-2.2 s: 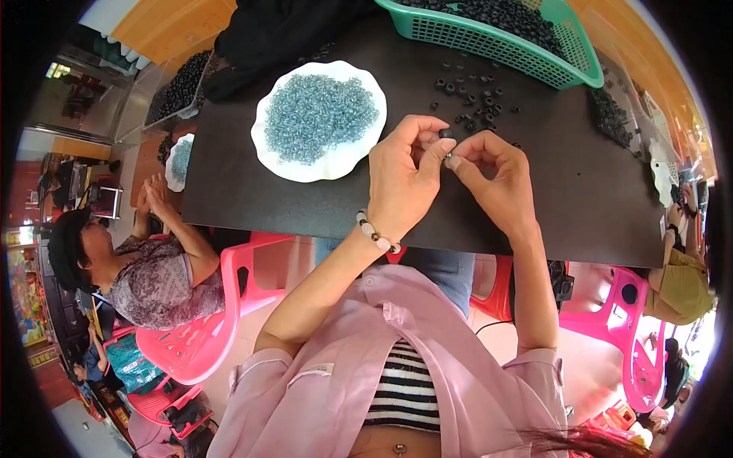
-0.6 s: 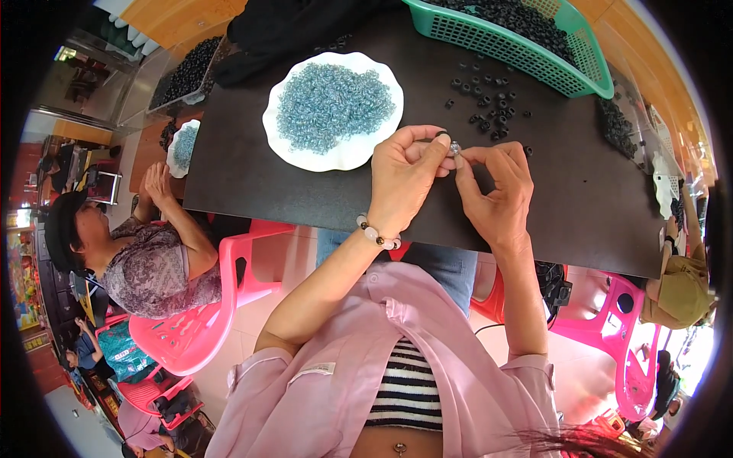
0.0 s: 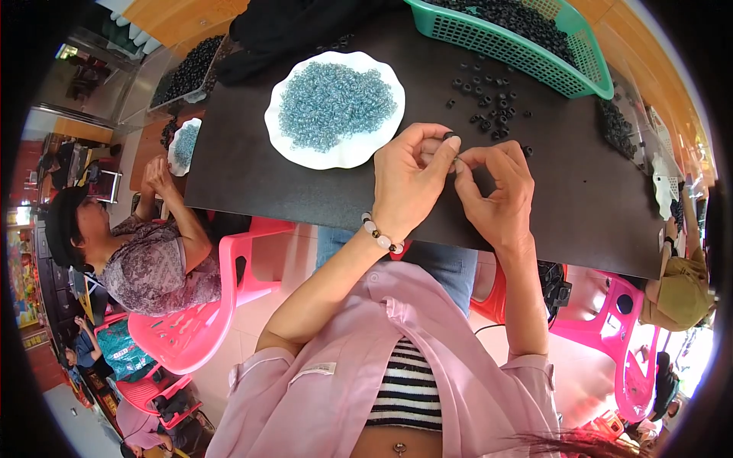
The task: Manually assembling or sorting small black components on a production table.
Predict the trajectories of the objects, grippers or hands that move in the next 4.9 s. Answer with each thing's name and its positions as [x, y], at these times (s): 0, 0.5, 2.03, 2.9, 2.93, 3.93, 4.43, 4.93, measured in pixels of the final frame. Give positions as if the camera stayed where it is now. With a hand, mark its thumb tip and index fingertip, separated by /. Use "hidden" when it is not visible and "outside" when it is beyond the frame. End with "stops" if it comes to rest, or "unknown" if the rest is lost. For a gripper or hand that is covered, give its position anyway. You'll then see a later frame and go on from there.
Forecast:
black plastic housing: [449, 136] [448, 143] hidden [440, 158] [440, 158] hidden hidden hidden
left hand: [455, 145]/[449, 138] [454, 149]/[450, 146] [444, 147]/[446, 147] [453, 163]/[455, 152] [452, 163]/[454, 152] [449, 157]/[448, 154] [442, 159]/[438, 153] [447, 159]/[440, 161]
right hand: [469, 170]/[471, 163] [471, 174]/[471, 166] [475, 165]/[475, 154] [471, 160]/[472, 148] [471, 160]/[472, 147] [473, 156]/[468, 157] [467, 172]/[473, 170] [470, 172]/[476, 171]

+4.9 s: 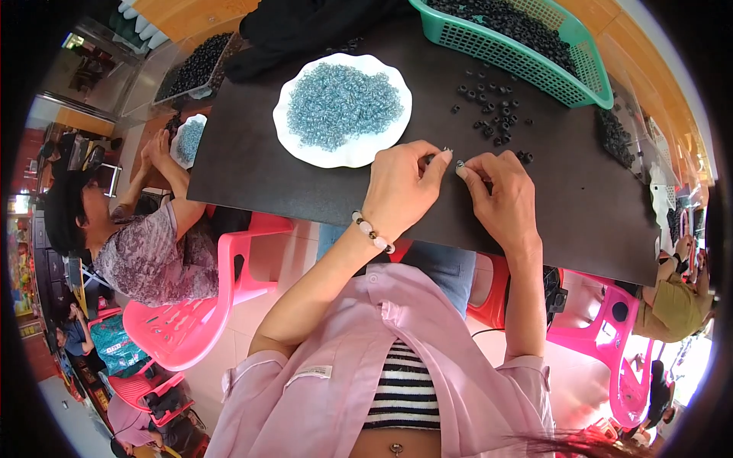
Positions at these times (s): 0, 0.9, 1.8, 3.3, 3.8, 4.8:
black plastic housing: hidden [443, 159] [437, 199] [409, 187] [413, 185] [429, 204]
small metal spring: [446, 150] [440, 147] [440, 147] [440, 147] [440, 147] [430, 201]
small metal spring: [460, 164] [464, 159] [431, 152] stops
left hand: [446, 158]/[439, 161] [453, 170]/[443, 151] [415, 181]/[438, 199] [394, 178]/[417, 193] [398, 180]/[420, 192] [417, 205]/[432, 210]
right hand: [468, 172]/[474, 171] [475, 165]/[479, 155] [436, 215]/[435, 184] [477, 105]/[477, 99] [474, 115]/[473, 111] [441, 202]/[429, 183]

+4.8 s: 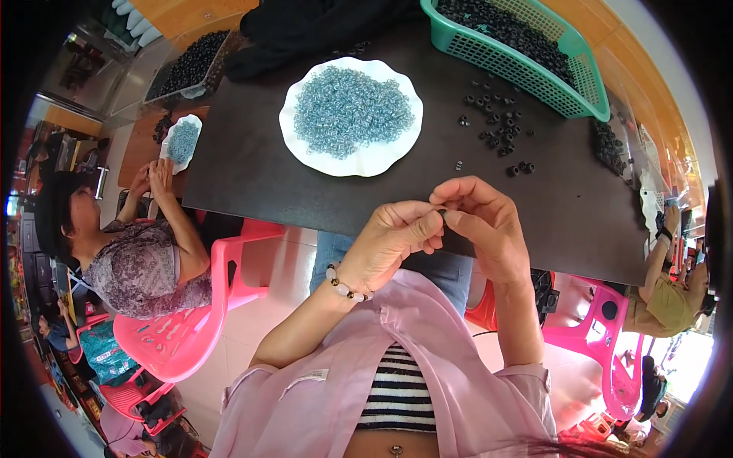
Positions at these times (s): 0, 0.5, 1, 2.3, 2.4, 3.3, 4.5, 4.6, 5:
black plastic housing: [442, 214] [427, 201] [425, 206] [442, 238] [442, 238] [441, 248] [458, 254] [459, 255] [449, 234]
small metal spring: [442, 211] [427, 200] [426, 205] [446, 237] [446, 237] hidden hidden hidden hidden
small black plastic cap: hidden hidden hidden [462, 235] [462, 236] [447, 247] [462, 254] [463, 255] [455, 232]
left hand: [431, 216]/[444, 220] [411, 195]/[431, 204] [410, 201]/[432, 210] [430, 238]/[442, 237] [431, 239]/[442, 238] [438, 251]/[440, 245] [453, 287]/[450, 279] [454, 263]/[452, 264] [444, 244]/[447, 233]
right hand: [455, 213]/[442, 193] [527, 150]/[524, 139] [494, 138]/[491, 127] [463, 239]/[463, 232] [464, 239]/[464, 233] [445, 256]/[453, 246] [457, 293]/[449, 273] [478, 266]/[448, 246] [491, 243]/[446, 217]

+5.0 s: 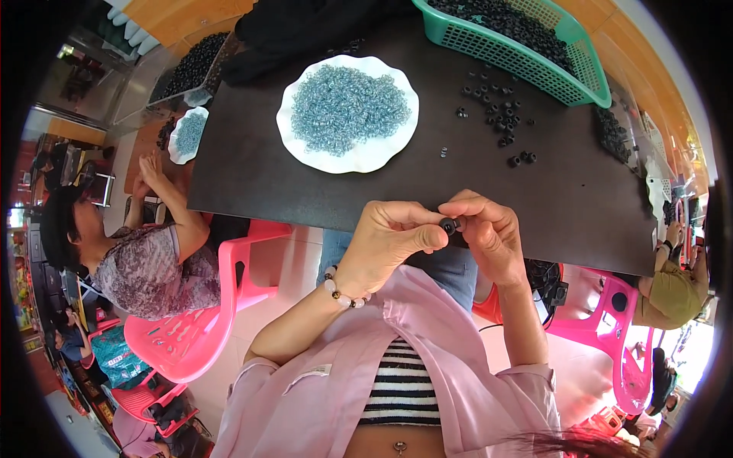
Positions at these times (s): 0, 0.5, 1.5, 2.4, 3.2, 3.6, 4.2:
black plastic housing: hidden hidden hidden [508, 138] [450, 208] [436, 210] [418, 206]
left hand: [443, 236]/[446, 226] [440, 237]/[441, 236] [428, 211]/[441, 227] [427, 215]/[440, 230] [425, 198]/[446, 215] [414, 200]/[430, 216] [404, 197]/[426, 211]
right hand: [490, 234]/[445, 209] [449, 247]/[439, 216] [651, 122]/[656, 119] [514, 140]/[523, 135] [448, 221]/[452, 199] [436, 222]/[439, 199] [477, 170]/[474, 154]

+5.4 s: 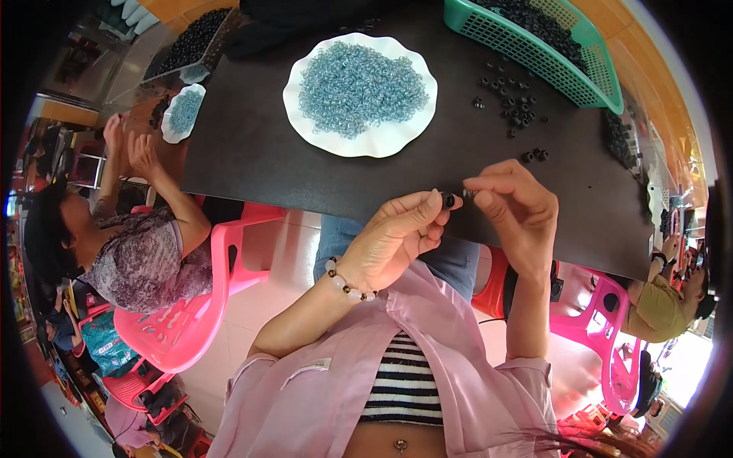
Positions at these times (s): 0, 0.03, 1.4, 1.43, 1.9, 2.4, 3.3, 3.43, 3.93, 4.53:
black plastic housing: [448, 200] [448, 201] [451, 206] [453, 205] [452, 192] [450, 192] [436, 187] [450, 192] [459, 200] [459, 205]
small metal spring: [467, 194] [464, 197] [448, 208] [449, 208] [448, 195] [446, 197] [423, 188] [443, 194] [459, 200] [463, 205]
small black plastic cap: hidden hidden hidden hidden hidden hidden [514, 157] [516, 172] [489, 197] [478, 205]
left hand: [432, 191]/[451, 206] [433, 192]/[451, 206] [435, 195]/[455, 209] [437, 194]/[457, 209] [436, 181]/[458, 197] [435, 181]/[453, 198] [418, 174]/[440, 191] [433, 175]/[453, 192] [443, 189]/[463, 203] [443, 200]/[456, 208]
right hand: [483, 186]/[476, 178] [480, 195]/[474, 185] [557, 140]/[556, 133] [557, 140]/[555, 132] [538, 133]/[536, 124] [516, 139]/[518, 128] [521, 170]/[515, 154] [524, 177]/[522, 165] [499, 195]/[493, 192] [489, 198]/[482, 208]

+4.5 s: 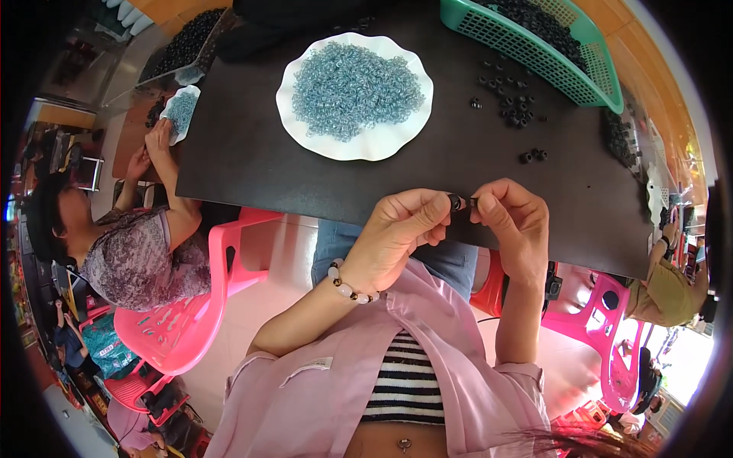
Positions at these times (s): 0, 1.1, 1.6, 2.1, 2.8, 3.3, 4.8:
black plastic housing: [455, 203] [456, 209] [466, 226] [475, 282] [564, 160] hidden hidden
black plastic housing: [542, 156] [542, 156] [542, 156] [542, 156] [542, 156] [542, 156] [471, 188]
small black plastic cap: [473, 203] [464, 207] [471, 227] [478, 282] [566, 161] hidden hidden
left hand: [438, 197]/[451, 206] [444, 202]/[449, 217] [456, 221]/[457, 233] [464, 284]/[460, 273] [486, 183]/[497, 193] [451, 189]/[467, 184] [464, 185]/[472, 183]
right hand: [484, 195]/[477, 205] [472, 205]/[475, 208] [484, 228]/[447, 204] [488, 299]/[460, 262] [583, 161]/[556, 145] [651, 127]/[652, 124] [479, 200]/[483, 168]

